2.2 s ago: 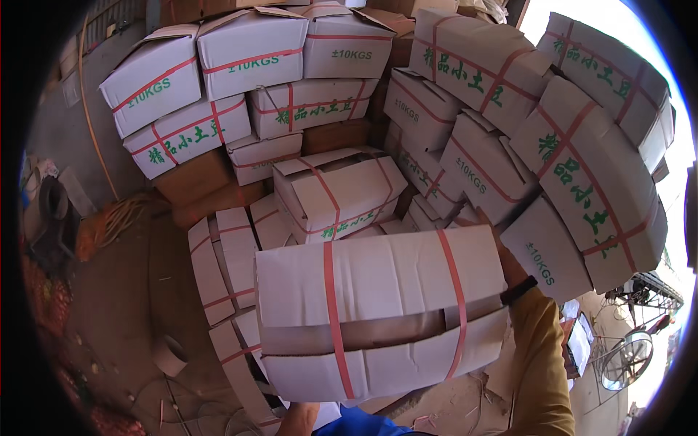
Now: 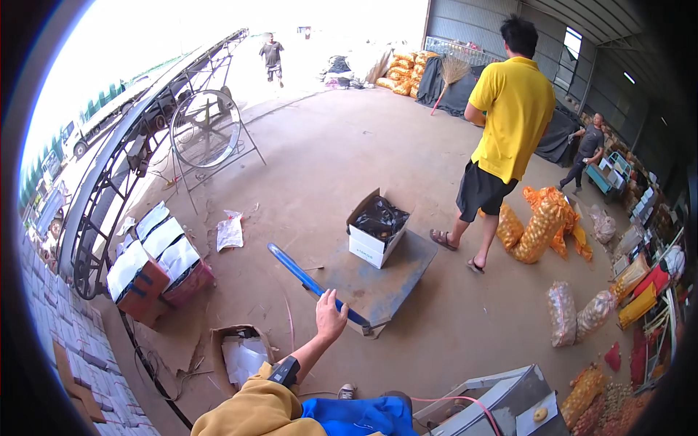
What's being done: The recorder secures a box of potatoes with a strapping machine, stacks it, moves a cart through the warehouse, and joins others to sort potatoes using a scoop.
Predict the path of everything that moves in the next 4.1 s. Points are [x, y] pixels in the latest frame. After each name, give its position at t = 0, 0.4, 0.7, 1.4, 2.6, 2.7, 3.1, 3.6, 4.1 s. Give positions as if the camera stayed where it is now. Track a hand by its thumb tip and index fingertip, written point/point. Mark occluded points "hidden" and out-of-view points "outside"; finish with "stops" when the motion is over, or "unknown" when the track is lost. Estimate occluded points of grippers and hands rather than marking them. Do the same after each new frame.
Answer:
white potato carton with black lining: [377, 230] [377, 230] [377, 230] [377, 230] [432, 274] [436, 281] [460, 331] [443, 427] outside
black plastic liner bag: [380, 218] [380, 218] [380, 218] [380, 218] [428, 273] [432, 282] [471, 342] [467, 435] outside
left hand: [347, 305]/[333, 290] [344, 289]/[326, 277] [331, 299]/[318, 293] [372, 247]/[366, 255] [459, 298]/[463, 305] [473, 302]/[479, 309] [534, 331]/[538, 334] [520, 369]/[523, 363] [496, 410]/[495, 400]
right hand: outside [458, 362]/[461, 364] [473, 259]/[473, 263] [413, 201]/[413, 194] [441, 229]/[443, 225] [440, 227]/[442, 222] [438, 236]/[434, 225] [363, 410]/[350, 403] outside

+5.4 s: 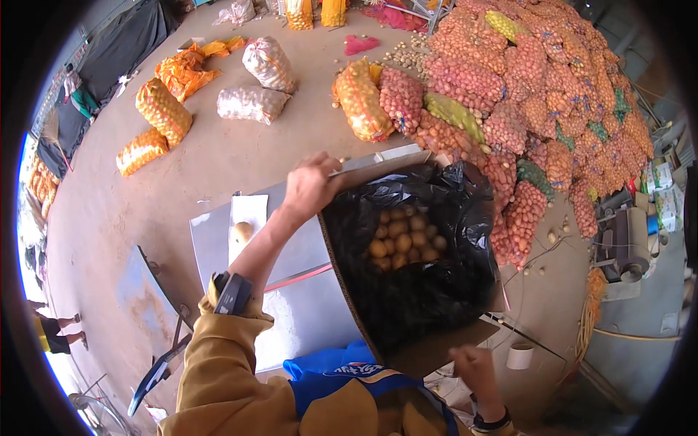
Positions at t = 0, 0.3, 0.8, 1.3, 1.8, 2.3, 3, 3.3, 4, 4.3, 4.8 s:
white potato carton with black lining: [412, 256] [412, 262] [408, 263] [408, 263] [408, 263] [408, 263] [408, 263] [417, 270] [394, 253] [414, 260] [388, 263]
black plastic liner bag: [414, 256] [411, 249] [399, 242] [362, 252] [386, 260] [404, 298] stops
white paper sheet: [248, 221] [248, 221] [248, 221] [248, 221] [256, 244] [369, 243] [433, 273] [421, 272] [435, 272] stops
single yellow potato: [242, 232] [242, 232] [239, 232] [205, 240] [211, 242] stops
left hand: [341, 176]/[335, 170] [256, 240]/[233, 226] [250, 239]/[242, 220] [234, 240]/[217, 221] [248, 251]/[240, 234] [330, 245]/[322, 215] [388, 245]/[374, 211] [400, 286]/[399, 235] [399, 193]/[383, 194] [407, 228]/[399, 218] [357, 235]/[344, 226]
right hand: [450, 356]/[452, 355] [473, 246]/[485, 225] [367, 296]/[366, 293] [419, 222]/[451, 184] [385, 333]/[377, 310] [453, 244]/[432, 223] [430, 259]/[423, 252] [456, 340]/[456, 316] [409, 271]/[408, 253] [508, 277]/[518, 251] [417, 256]/[421, 221]

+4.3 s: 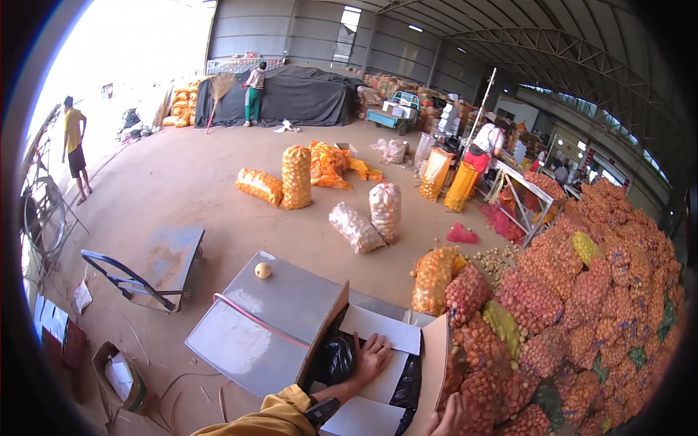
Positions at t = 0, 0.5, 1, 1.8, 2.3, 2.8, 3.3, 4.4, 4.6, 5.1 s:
white potato carton with black lining: [376, 371] [358, 365] [357, 369] [352, 374] [359, 371] [364, 368] [365, 376] [357, 380] [361, 380] [359, 375]
pink plastic strap: [262, 322] [262, 322] [262, 322] [262, 322] [260, 327] [406, 345] [409, 348] [453, 360] [465, 346] [444, 355]
left hand: [390, 355]/[389, 345] [353, 328]/[349, 318] [326, 314]/[311, 285] [283, 324]/[273, 315] [222, 285]/[222, 288] [444, 363]/[447, 361] [382, 360]/[372, 326] [375, 357]/[386, 340] [378, 357]/[389, 339] [383, 358]/[390, 339]
right hand: [437, 409]/[457, 393] [381, 371]/[402, 352] [388, 337]/[403, 322] [378, 315]/[378, 312] [377, 323]/[376, 317] [385, 329]/[384, 318] [409, 366]/[406, 365] [471, 391]/[468, 392] [448, 382]/[447, 383] [408, 373]/[408, 373]

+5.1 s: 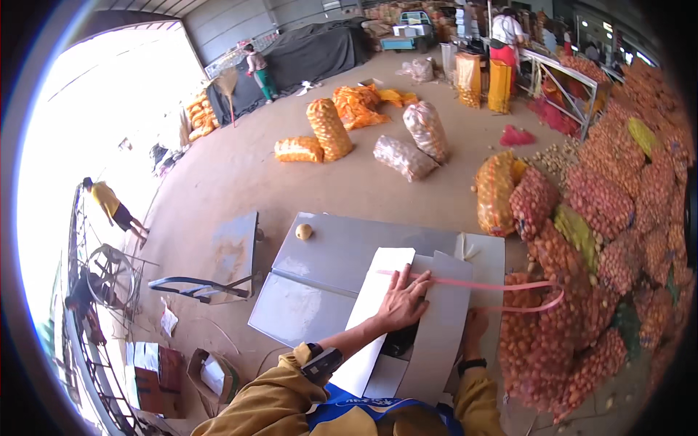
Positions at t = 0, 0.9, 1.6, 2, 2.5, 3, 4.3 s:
white potato carton with black lining: [404, 325] [411, 312] [412, 325] [407, 330] [407, 320] [406, 259] [406, 257]
black plastic liner bag: [399, 341] hidden [402, 329] [401, 335] [401, 329] [405, 256] [411, 259]
pink plastic strap: [502, 287] [400, 275] [420, 275] [422, 283] [421, 276] [411, 214] [415, 218]
left hand: [425, 302]/[429, 279] [433, 299]/[434, 277] [374, 359]/[370, 336] [367, 372]/[361, 346] [363, 386]/[361, 352] [387, 315]/[380, 286] [272, 248]/[277, 246]
right hand: [467, 312]/[467, 311] [451, 328]/[465, 313] [411, 400]/[431, 374] [406, 407]/[419, 382] [418, 395]/[418, 383] [393, 333]/[389, 304] [395, 328]/[391, 306]

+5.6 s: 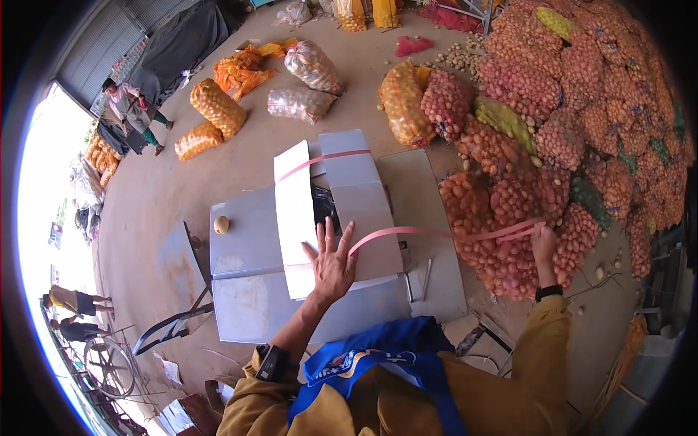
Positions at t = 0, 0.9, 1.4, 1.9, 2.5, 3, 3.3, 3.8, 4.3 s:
white potato carton with black lining: [336, 216] [321, 222] [335, 215] [327, 213] [337, 206] [345, 208] [340, 228] [353, 296] [310, 246]
black plastic liner bag: [324, 207] [324, 207] [324, 207] [324, 207] [332, 208] [344, 215] [358, 270] hidden hidden
pink plastic strap: [322, 158] [322, 158] [322, 158] [322, 158] [315, 162] [323, 163] [331, 192] [304, 286] [256, 240]
pink plastic strap: [436, 233] [395, 227] [297, 273] [297, 273] [308, 253] [321, 268] [296, 330] [261, 360] [193, 298]
left hand: [356, 249]/[350, 224] [372, 250]/[357, 222] [396, 262]/[381, 223] [346, 261]/[331, 234] [333, 269]/[321, 243] [338, 278]/[323, 251] [360, 317]/[345, 296] [324, 370]/[282, 319] [314, 314]/[259, 265]
right hand: [536, 225]/[535, 227] [413, 230]/[415, 230] [438, 213]/[449, 199] [390, 227]/[394, 204] [367, 131]/[373, 120] [373, 112]/[367, 121] [402, 104]/[388, 118] [465, 203]/[462, 199] [365, 231]/[371, 212]

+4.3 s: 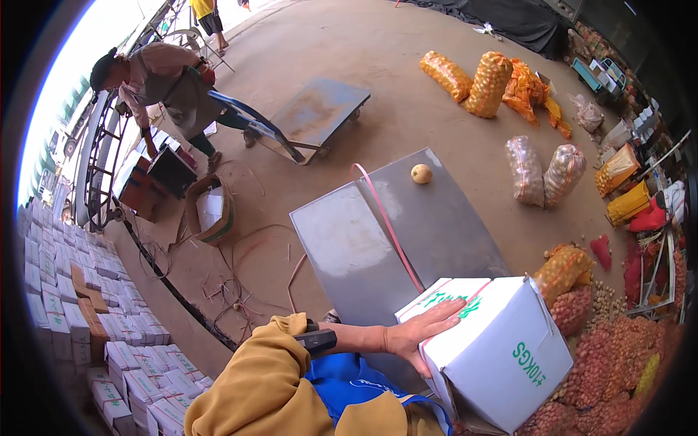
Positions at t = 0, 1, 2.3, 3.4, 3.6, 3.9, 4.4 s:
white potato carton with black lining: [487, 351] [468, 303] [478, 325] [523, 363] [530, 370] [527, 372] [585, 430]
pink plastic strap: [477, 294] [457, 294] [517, 339] hidden hidden hidden hidden
pink plastic strap: [428, 298] [384, 269] [423, 388] hidden hidden hidden hidden
pink plastic strap: [389, 229] [379, 211] hidden [499, 334] [488, 329] [482, 327] [462, 307]
left hand: [426, 380]/[459, 317] [383, 208]/[389, 211] [498, 315]/[511, 291] [470, 395]/[517, 335] [459, 400]/[515, 338] [454, 398]/[510, 339] unknown
right hand: [509, 388]/[519, 378] [536, 355]/[553, 341] [534, 383]/[545, 370] [498, 427]/[500, 427] outside outside outside

